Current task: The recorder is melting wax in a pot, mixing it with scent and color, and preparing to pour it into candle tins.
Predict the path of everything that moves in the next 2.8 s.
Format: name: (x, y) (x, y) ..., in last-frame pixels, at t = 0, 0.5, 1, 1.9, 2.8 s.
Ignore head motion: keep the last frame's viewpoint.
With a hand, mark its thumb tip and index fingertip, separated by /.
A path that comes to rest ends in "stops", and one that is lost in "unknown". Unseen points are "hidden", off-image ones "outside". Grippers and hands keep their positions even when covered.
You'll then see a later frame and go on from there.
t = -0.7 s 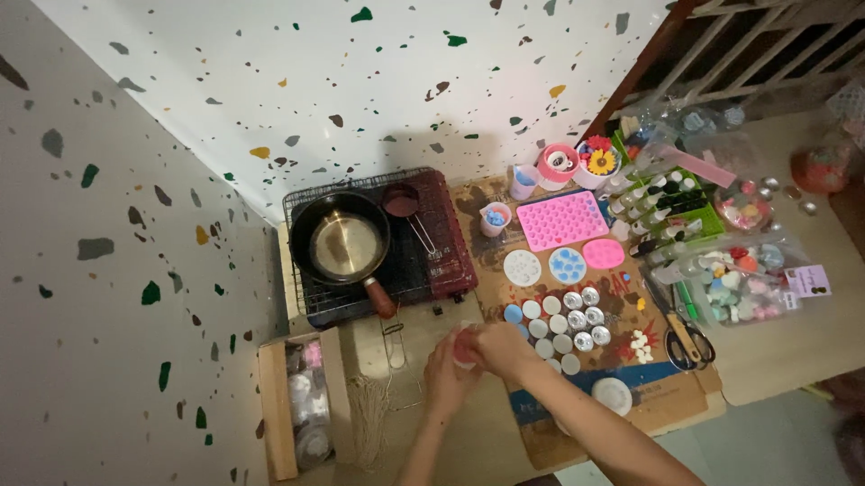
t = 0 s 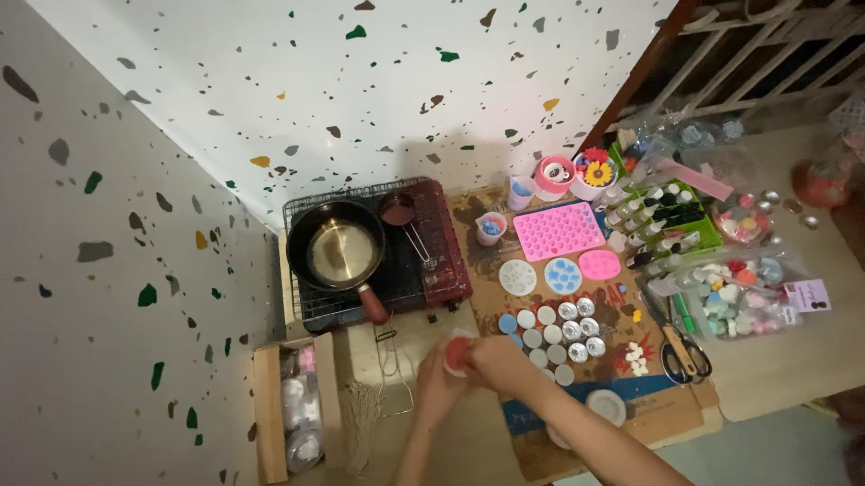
clear plastic measuring cup of pink wax: (458, 354) (463, 354) (460, 363) (456, 358) (670, 408)
small stirring spoon: (464, 354) (485, 351) (544, 181) (539, 196) (539, 196)
left hand: (479, 380)/(446, 335) (472, 373)/(435, 334) (465, 382)/(433, 347) (459, 377)/(442, 348) (654, 441)/(627, 370)
right hand: (469, 367)/(473, 363) (529, 346)/(516, 340) (568, 178)/(562, 178) (470, 384)/(475, 362) (708, 417)/(706, 405)

